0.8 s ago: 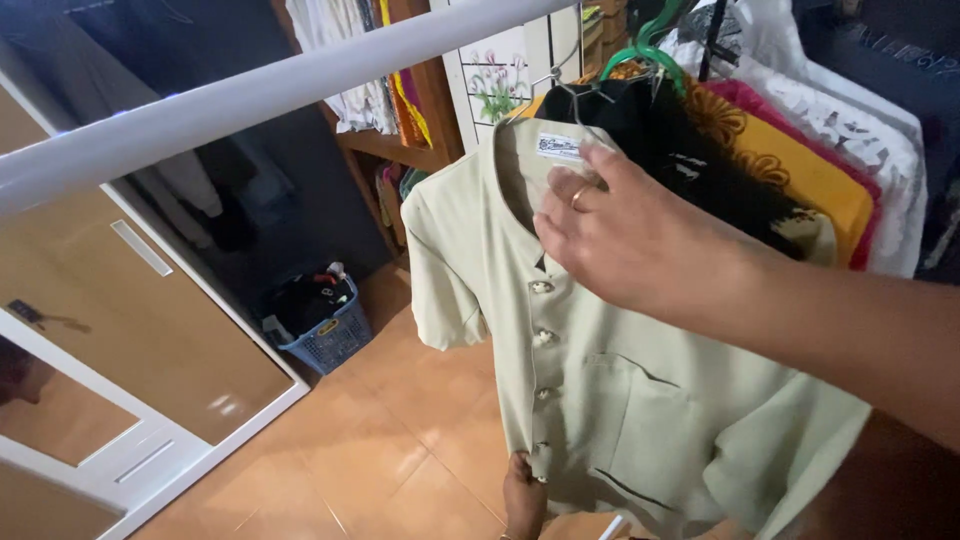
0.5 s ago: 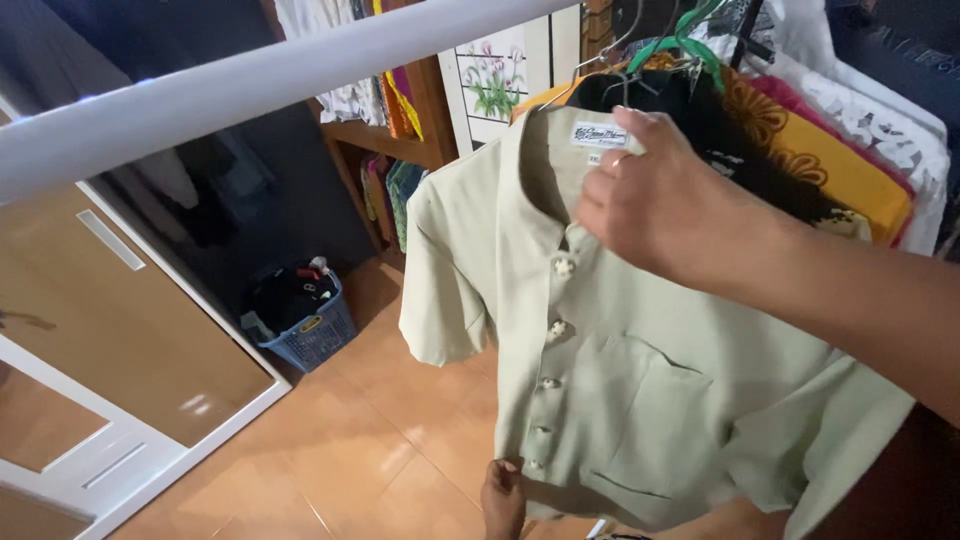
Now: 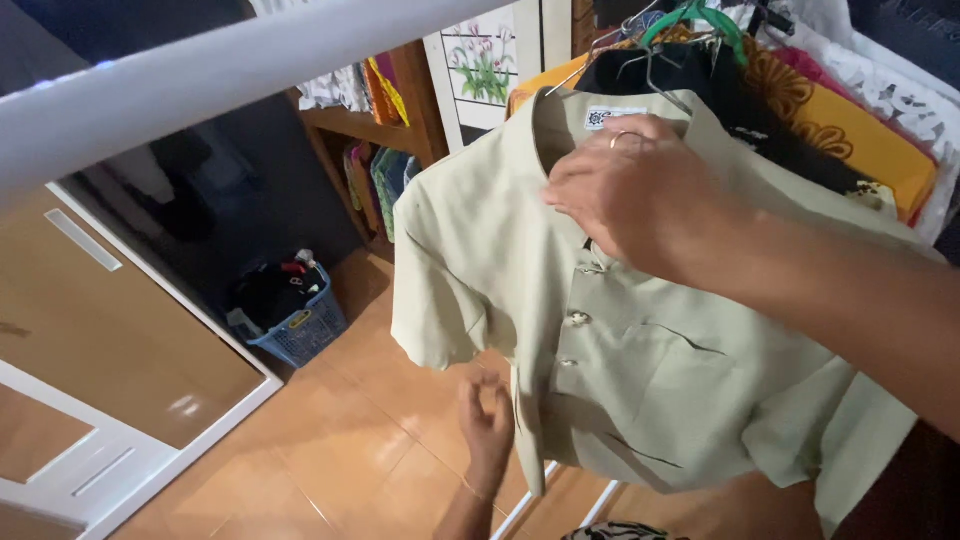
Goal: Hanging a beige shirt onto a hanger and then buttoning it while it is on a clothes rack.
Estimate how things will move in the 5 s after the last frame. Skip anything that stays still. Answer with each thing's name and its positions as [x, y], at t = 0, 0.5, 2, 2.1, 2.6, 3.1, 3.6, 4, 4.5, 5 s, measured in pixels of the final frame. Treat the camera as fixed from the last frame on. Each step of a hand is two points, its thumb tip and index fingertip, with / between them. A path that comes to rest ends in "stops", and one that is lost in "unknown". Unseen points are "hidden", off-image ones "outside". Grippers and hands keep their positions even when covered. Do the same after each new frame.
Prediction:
beige shirt on wire hanger: [622, 307] [670, 290] [682, 277] [684, 285] [612, 304] [664, 288] [664, 288] [664, 288] [664, 288] [688, 267]
black polo shirt with grey stripes: [675, 83] [675, 83] [675, 83] [675, 83] [675, 83] [659, 246] [672, 220] [693, 224] [698, 208] [749, 166]
left hand: [495, 386]/[496, 377] [443, 159]/[430, 131] [548, 69]/[543, 71] [530, 63]/[528, 78] [419, 89]/[445, 104] [469, 182]/[449, 180] [411, 206]/[422, 204] [406, 200]/[402, 201] [480, 173]/[496, 152] [429, 107]/[450, 119]
right hand: [574, 206]/[549, 209] [703, 180]/[713, 130] [661, 152]/[654, 120] [666, 164]/[654, 120] [677, 158]/[660, 125] [572, 168]/[591, 154] [742, 260]/[734, 214] [791, 281]/[788, 273] [696, 225]/[683, 184] [713, 153]/[698, 125]

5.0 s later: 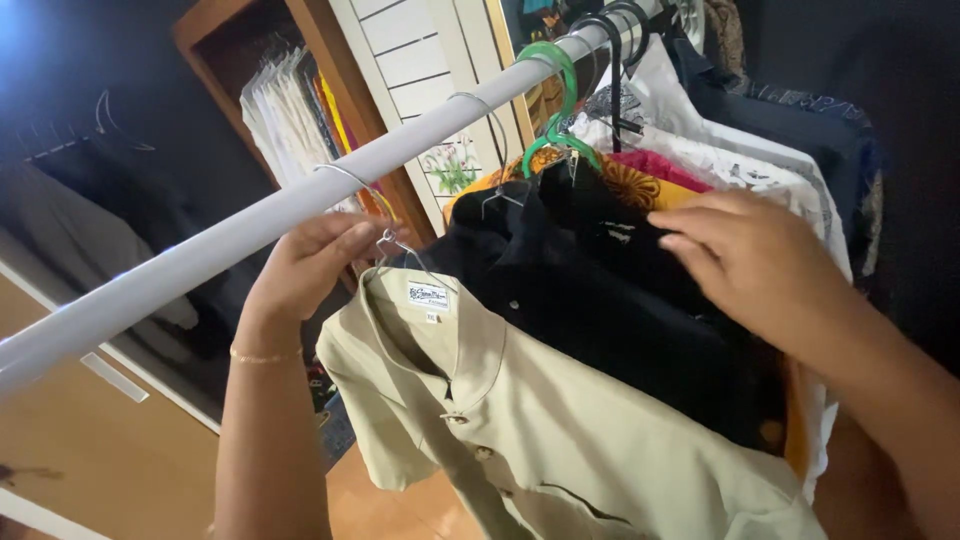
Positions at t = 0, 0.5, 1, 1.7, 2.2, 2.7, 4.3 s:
beige shirt on wire hanger: [547, 435] [532, 416] [515, 423] [537, 418] [540, 412] [543, 432] [586, 402]
left hand: [374, 229]/[402, 234] [387, 203]/[426, 213] [356, 240]/[369, 258] [370, 225]/[392, 240] [394, 219]/[407, 218] [424, 213]/[436, 206] [442, 403]/[438, 399]
right hand: [665, 246]/[648, 218] [633, 252]/[613, 230] [617, 198]/[598, 179] [632, 215]/[610, 192] [594, 281]/[584, 252] [620, 265]/[606, 249] [677, 474]/[638, 452]

